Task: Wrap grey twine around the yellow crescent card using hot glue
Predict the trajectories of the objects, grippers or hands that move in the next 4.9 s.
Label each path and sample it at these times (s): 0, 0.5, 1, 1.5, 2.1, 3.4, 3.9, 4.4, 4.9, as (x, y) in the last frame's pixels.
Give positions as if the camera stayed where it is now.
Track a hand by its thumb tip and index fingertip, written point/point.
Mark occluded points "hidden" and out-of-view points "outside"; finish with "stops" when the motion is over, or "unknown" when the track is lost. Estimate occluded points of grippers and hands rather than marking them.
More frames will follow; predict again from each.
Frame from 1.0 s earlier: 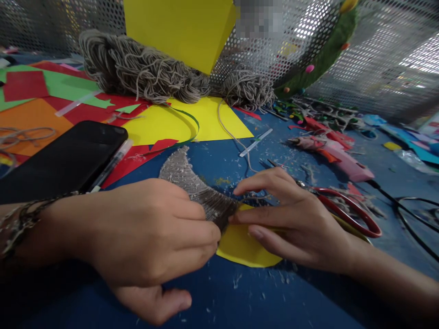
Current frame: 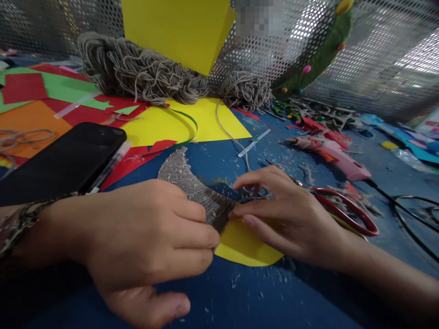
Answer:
yellow crescent card partly wrapped in twine: (224, 218) (224, 217) (224, 218) (223, 221) (223, 220) (244, 207) (224, 208) (236, 220) (230, 215)
pink hot glue gun: (332, 154) (332, 154) (332, 154) (332, 154) (332, 154) (332, 154) (332, 154) (332, 154) (340, 145)
grey twine strand: (248, 166) (248, 166) (248, 166) (248, 166) (256, 173) (295, 157) (269, 237) (257, 162) (234, 166)
right hand: (245, 215)/(234, 221) (244, 212)/(233, 218) (257, 211)/(237, 216) (246, 239)/(224, 231) (256, 184)/(264, 189) (287, 196)/(289, 205) (274, 227)/(272, 235) (252, 174)/(242, 186) (338, 145)/(362, 164)

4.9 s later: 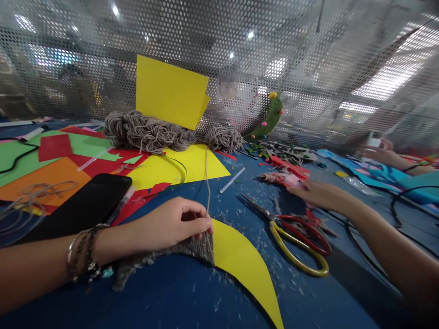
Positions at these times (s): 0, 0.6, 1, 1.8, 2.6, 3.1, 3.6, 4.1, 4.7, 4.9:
pink hot glue gun: (288, 181) (298, 164) (250, 214) (249, 212) (249, 205) (251, 197) (250, 195) (250, 193) (249, 195) (251, 191)
left hand: (214, 222)/(209, 237) (201, 228)/(200, 241) (203, 236)/(202, 254) stops
right hand: (287, 181)/(306, 194) (290, 178)/(302, 176) (257, 232)/(247, 203) (258, 223)/(251, 205) (258, 218)/(252, 200) (260, 210)/(256, 193) (259, 208)/(256, 191) (257, 206)/(253, 191) (260, 208)/(256, 192) (259, 206)/(257, 189)

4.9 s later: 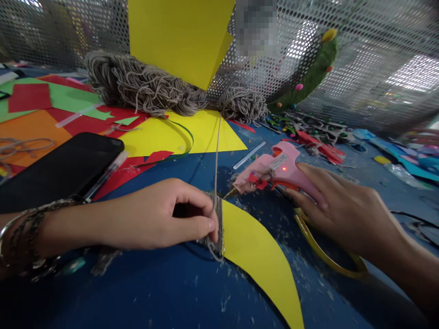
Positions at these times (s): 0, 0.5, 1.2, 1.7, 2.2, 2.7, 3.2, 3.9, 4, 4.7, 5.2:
pink hot glue gun: (279, 170) (319, 153) (318, 165) stops
grey twine strand: (215, 186) (214, 185) (214, 186) (234, 234) (229, 219) (226, 211) (225, 205) stops
left hand: (214, 225)/(211, 248) (221, 221)/(216, 231) (221, 200)/(217, 220) (215, 250)/(207, 249) (198, 305)/(217, 264) (200, 318)/(215, 270) (196, 303)/(212, 275) (190, 325)/(212, 269) (190, 322)/(212, 272) (194, 316)/(213, 258) (200, 323)/(212, 255)
right hand: (290, 190)/(288, 167) (309, 168)/(323, 168) (228, 228)/(225, 232) (243, 219)/(240, 224) (232, 211)/(234, 218) (227, 202)/(232, 208) (223, 199)/(230, 202) (220, 197)/(230, 202) stops

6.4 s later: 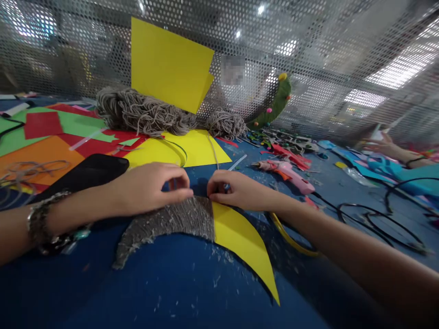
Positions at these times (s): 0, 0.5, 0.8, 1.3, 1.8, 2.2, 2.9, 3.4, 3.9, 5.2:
yellow crescent card partly wrapped in twine: (208, 219) (210, 222) (211, 220) (217, 199) (217, 229) (214, 230) stops
pink hot glue gun: (287, 173) (287, 173) (287, 173) (287, 173) (287, 173) (287, 173) (287, 173) (287, 173) (288, 165) (282, 161)
grey twine strand: (217, 168) (217, 185) (219, 191) (219, 191) (219, 191) (219, 191) (216, 194) (211, 193) (218, 193) (220, 197)
left hand: (194, 193)/(182, 192) (190, 218)/(189, 198) (191, 210)/(191, 195) (191, 188)/(187, 181) (194, 237)/(187, 240) (199, 244)/(225, 226) (196, 231)/(208, 234) (205, 231)/(212, 240) (203, 234)/(222, 231) (212, 236)/(216, 246)
right hand: (212, 196)/(210, 198) (216, 165)/(214, 173) (236, 160)/(245, 174) (245, 201)/(261, 214) (250, 236)/(244, 232) (276, 178)/(272, 186) (296, 170)/(293, 174) (307, 169)/(311, 168) (294, 175)/(294, 171) (291, 177)/(288, 165)

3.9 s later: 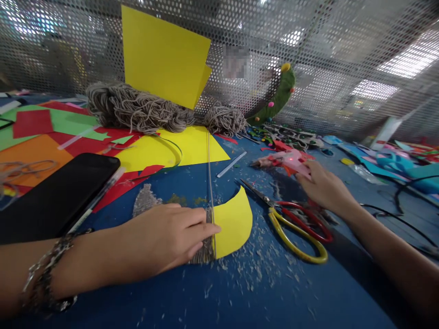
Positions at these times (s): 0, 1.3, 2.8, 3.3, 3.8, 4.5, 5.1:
pink hot glue gun: (289, 163) (284, 160) (246, 199) (240, 206) (239, 206) (238, 203) (239, 198)
grey twine strand: (211, 194) (212, 199) hidden hidden (203, 205) stops
left hand: (196, 238)/(216, 235) (204, 241)/(209, 251) unknown
right hand: (296, 172)/(296, 169) (293, 175)/(290, 162) (260, 214)/(258, 193) (261, 221)/(254, 198) (259, 220)/(248, 197) (261, 214)/(249, 195) (262, 210)/(250, 190)

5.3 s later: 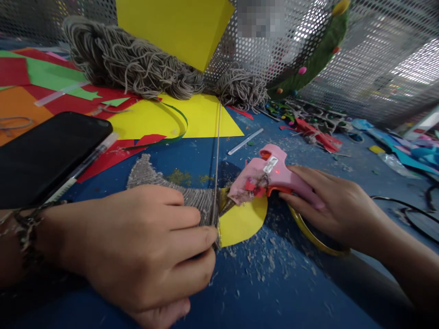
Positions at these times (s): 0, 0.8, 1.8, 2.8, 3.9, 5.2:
pink hot glue gun: (270, 176) (273, 169) (276, 164) (279, 171) (339, 146) (346, 154)
grey twine strand: (216, 185) (216, 185) (216, 185) (216, 183) (220, 173) (235, 161)
left hand: (195, 292)/(202, 260) (194, 286)/(203, 261) (196, 283)/(204, 261) (199, 280)/(208, 271) outside (165, 321)/(207, 264)
right hand: (282, 194)/(270, 172) (285, 186)/(277, 168) (285, 182)/(281, 168) (288, 190)/(286, 174) (331, 151)/(341, 156) (231, 200)/(232, 202)

